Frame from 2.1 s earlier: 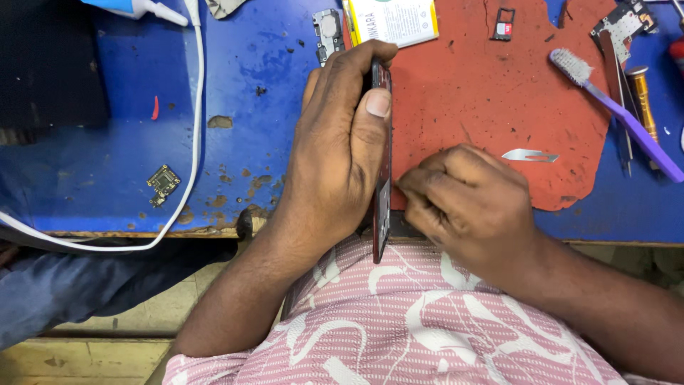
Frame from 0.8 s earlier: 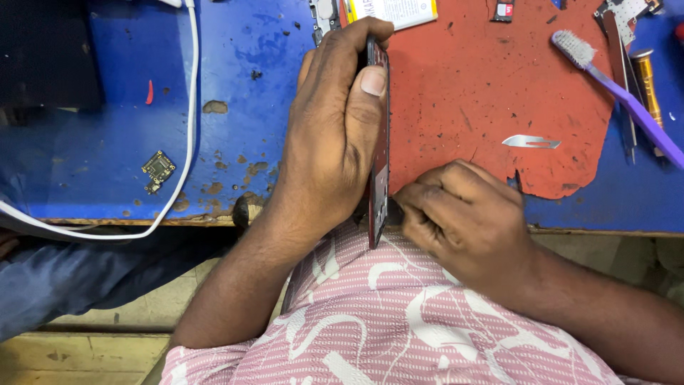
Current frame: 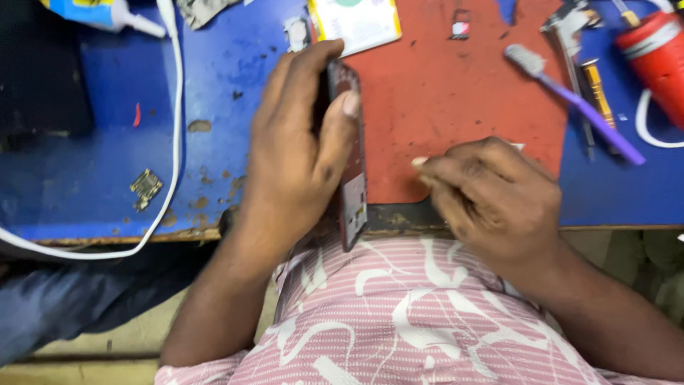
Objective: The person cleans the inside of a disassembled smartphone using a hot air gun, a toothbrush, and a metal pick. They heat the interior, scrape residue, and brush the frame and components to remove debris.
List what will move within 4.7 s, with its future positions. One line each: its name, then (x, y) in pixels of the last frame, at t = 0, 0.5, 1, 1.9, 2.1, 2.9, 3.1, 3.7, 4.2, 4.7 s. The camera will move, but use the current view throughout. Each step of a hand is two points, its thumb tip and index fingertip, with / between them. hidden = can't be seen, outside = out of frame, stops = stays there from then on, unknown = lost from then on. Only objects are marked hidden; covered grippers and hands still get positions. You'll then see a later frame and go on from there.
disassembled smartphone frame: (352, 156) (331, 101) (392, 98) (358, 97) (295, 95) (326, 103) (306, 115) (337, 155) (353, 166) (322, 83)
purple toothbrush: (575, 103) (593, 88) (504, 89) (416, 62) (536, 66) (569, 70) (560, 73) (556, 86) stops
pointed scalpel blade: (394, 203) (455, 158) (455, 158) (455, 158) (455, 158) (455, 158) (455, 158) (440, 156) (436, 139) (433, 121)
left hand: (345, 94)/(331, 47) (312, 112)/(276, 31) (365, 104)/(360, 17) (324, 109)/(307, 17) (248, 98)/(214, 6) (322, 153)/(243, 5) (328, 168)/(218, 16) (372, 232)/(286, 58) (394, 233)/(316, 77) (346, 147)/(309, 24)
right hand: (426, 182)/(422, 168) (588, 113)/(604, 92) (512, 100)/(552, 82) (448, 89)/(482, 89) (533, 82)/(566, 82) (578, 80)/(603, 73) (574, 85)/(594, 76) (448, 173)/(463, 168) (440, 195)/(440, 171) (451, 130)/(458, 126)

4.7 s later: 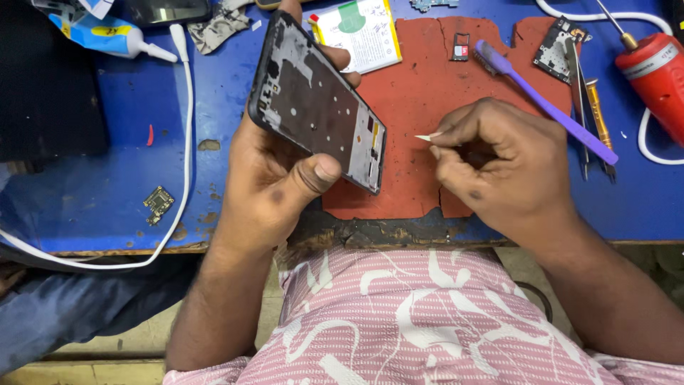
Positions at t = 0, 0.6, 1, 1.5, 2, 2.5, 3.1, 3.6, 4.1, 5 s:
disassembled smartphone frame: (318, 107) (323, 105) (356, 157) (362, 187) (358, 190) (355, 191) (357, 192) (359, 192) (357, 192) (353, 191)
pointed scalpel blade: (426, 138) (398, 132) (395, 147) (394, 137) (397, 152) (395, 154) (394, 156) (394, 159) (393, 162) (393, 169)
left hand: (340, 166)/(307, 52) (345, 176)/(308, 52) (396, 223)/(330, 79) (409, 244)/(344, 106) (404, 242)/(335, 113) (405, 245)/(331, 118) (404, 245)/(333, 119) (405, 246)/(335, 119) (405, 247)/(333, 119) (399, 242)/(324, 115)
right hand: (444, 146)/(450, 143) (407, 134)/(406, 120) (407, 156)/(406, 137) (408, 147)/(408, 132) (412, 162)/(412, 148) (409, 165)/(408, 151) (408, 166)/(408, 150) (408, 171)/(407, 157) (408, 174)/(408, 159) (406, 176)/(407, 164)

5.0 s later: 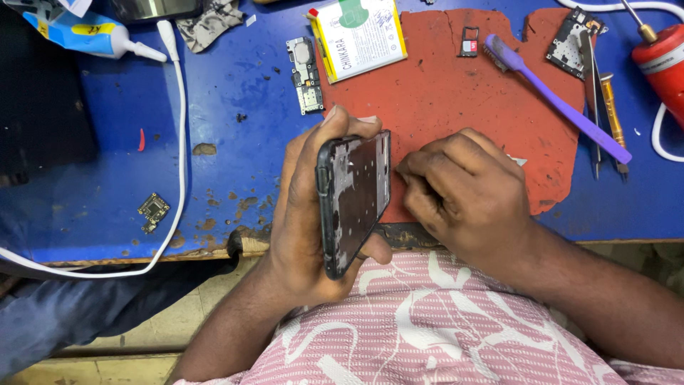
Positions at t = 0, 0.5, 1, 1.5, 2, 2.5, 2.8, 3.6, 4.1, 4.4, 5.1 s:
disassembled smartphone frame: (354, 201) (344, 145) (375, 145) (316, 152) (311, 153) (319, 161) (317, 158) (314, 161) (264, 132) (264, 107) (256, 99)
purple toothbrush: (559, 99) (559, 99) (559, 99) (559, 99) (559, 99) (559, 99) (559, 99) (559, 99) (559, 99) (552, 84) (381, 230)
pointed scalpel blade: (395, 171) (441, 182) (429, 208) (438, 174) (419, 221) hidden hidden hidden (437, 177) (424, 189) (424, 189)
left hand: (402, 253)/(323, 122) (270, 103)/(365, 88) (316, 93)/(399, 87) (277, 229)/(252, 57) (271, 232)/(246, 56) (265, 232)/(250, 59) (257, 229)/(245, 55) (260, 229)/(251, 57) (205, 204)/(203, 52) (160, 134)/(248, 35) (148, 125)/(253, 41)
right hand: (410, 179)/(411, 167) (465, 169)/(471, 157) (450, 186)/(463, 174) (451, 178)/(453, 161) (433, 216)/(427, 200) (456, 188)/(461, 175) (453, 205)/(457, 195) (467, 164)/(478, 168) (451, 197)/(444, 178) (555, 123)/(565, 97) (431, 209)/(427, 190)

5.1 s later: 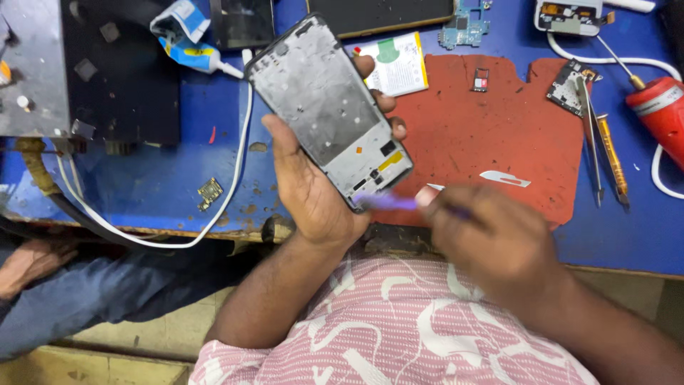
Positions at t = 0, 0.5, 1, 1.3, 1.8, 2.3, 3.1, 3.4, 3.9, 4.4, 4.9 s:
disassembled smartphone frame: (329, 112) (340, 120) (345, 128) (367, 166) (384, 183) (414, 196) (416, 197) (419, 198) (420, 200) (419, 202) (422, 196)
purple toothbrush: (419, 204) (373, 185) (554, 146) (578, 147) stops
pointed scalpel blade: (435, 186) (435, 186) (435, 186) (435, 186) (434, 160) (434, 133) (413, 130) (411, 137) (416, 133) (412, 147) (433, 140)
left hand: (255, 121)/(333, 73) (273, 148)/(337, 81) (285, 130)/(316, 71) (317, 138)/(339, 77) (327, 133)/(384, 97) (381, 143)/(423, 107) (392, 146)/(426, 108) (394, 148)/(429, 109) (397, 149)/(432, 112) (398, 150)/(432, 114) (393, 146)/(429, 108)
right hand: (454, 209)/(452, 191) (407, 222)/(400, 198) (559, 159)/(566, 147) (475, 200)/(477, 183) (483, 188)/(497, 183) (451, 145)/(453, 129) (425, 138)/(433, 128) (423, 143)/(429, 133) (429, 139)/(436, 132) (420, 153)/(430, 142) (445, 146)/(454, 137)

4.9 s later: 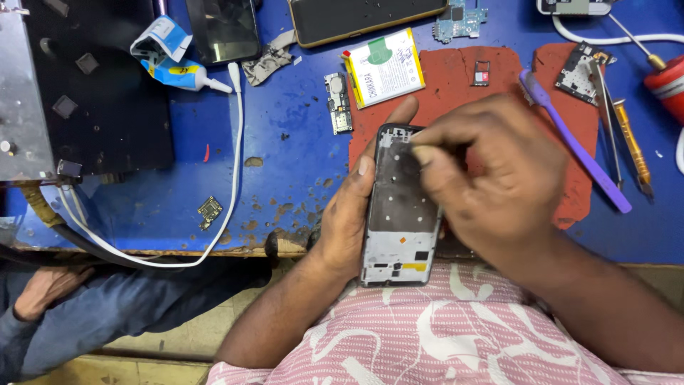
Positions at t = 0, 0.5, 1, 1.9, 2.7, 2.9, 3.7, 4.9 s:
disassembled smartphone frame: (403, 205) (408, 226) (357, 194) (393, 167) (406, 139) stops
pointed scalpel blade: (410, 144) (421, 195) (429, 233) (462, 155) (418, 130) (417, 128) (416, 136) (412, 144)
left hand: (364, 157)/(408, 106) (321, 176)/(410, 158) (338, 180)/(294, 120) (387, 133)/(396, 72) (401, 121)/(402, 69) stops
right hand: (424, 150)/(432, 140) (482, 176)/(477, 164) (450, 232)/(443, 222) (483, 156)/(479, 146) (431, 139)/(432, 128) (427, 139)/(432, 128) (427, 145)/(430, 135) (423, 155)/(428, 143)

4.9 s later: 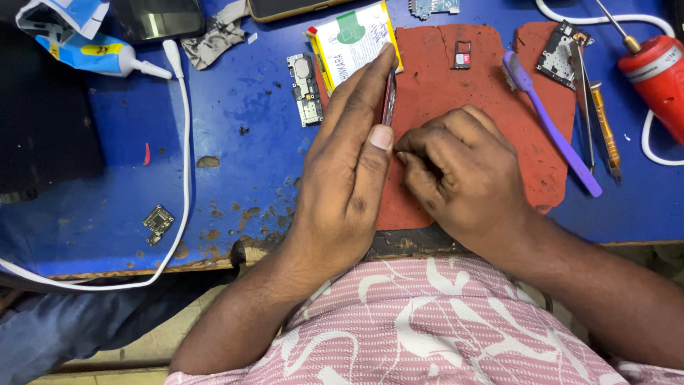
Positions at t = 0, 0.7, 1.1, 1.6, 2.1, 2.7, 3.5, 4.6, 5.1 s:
disassembled smartphone frame: (386, 152) (385, 153) (384, 155) (382, 158) (382, 159) (383, 159) (380, 158) (373, 159) (368, 160)
pointed scalpel blade: (394, 150) (393, 156) (392, 152) (391, 154) (390, 158) (391, 157) (388, 162) (381, 178) (377, 183)
right hand: (405, 158)/(411, 146) (405, 163)/(408, 152) (404, 166)/(408, 153) (403, 166)/(405, 154) (403, 167)/(404, 157) (404, 170)/(405, 159) (400, 174)/(402, 164) (395, 186)/(395, 178) (392, 193)/(393, 182)

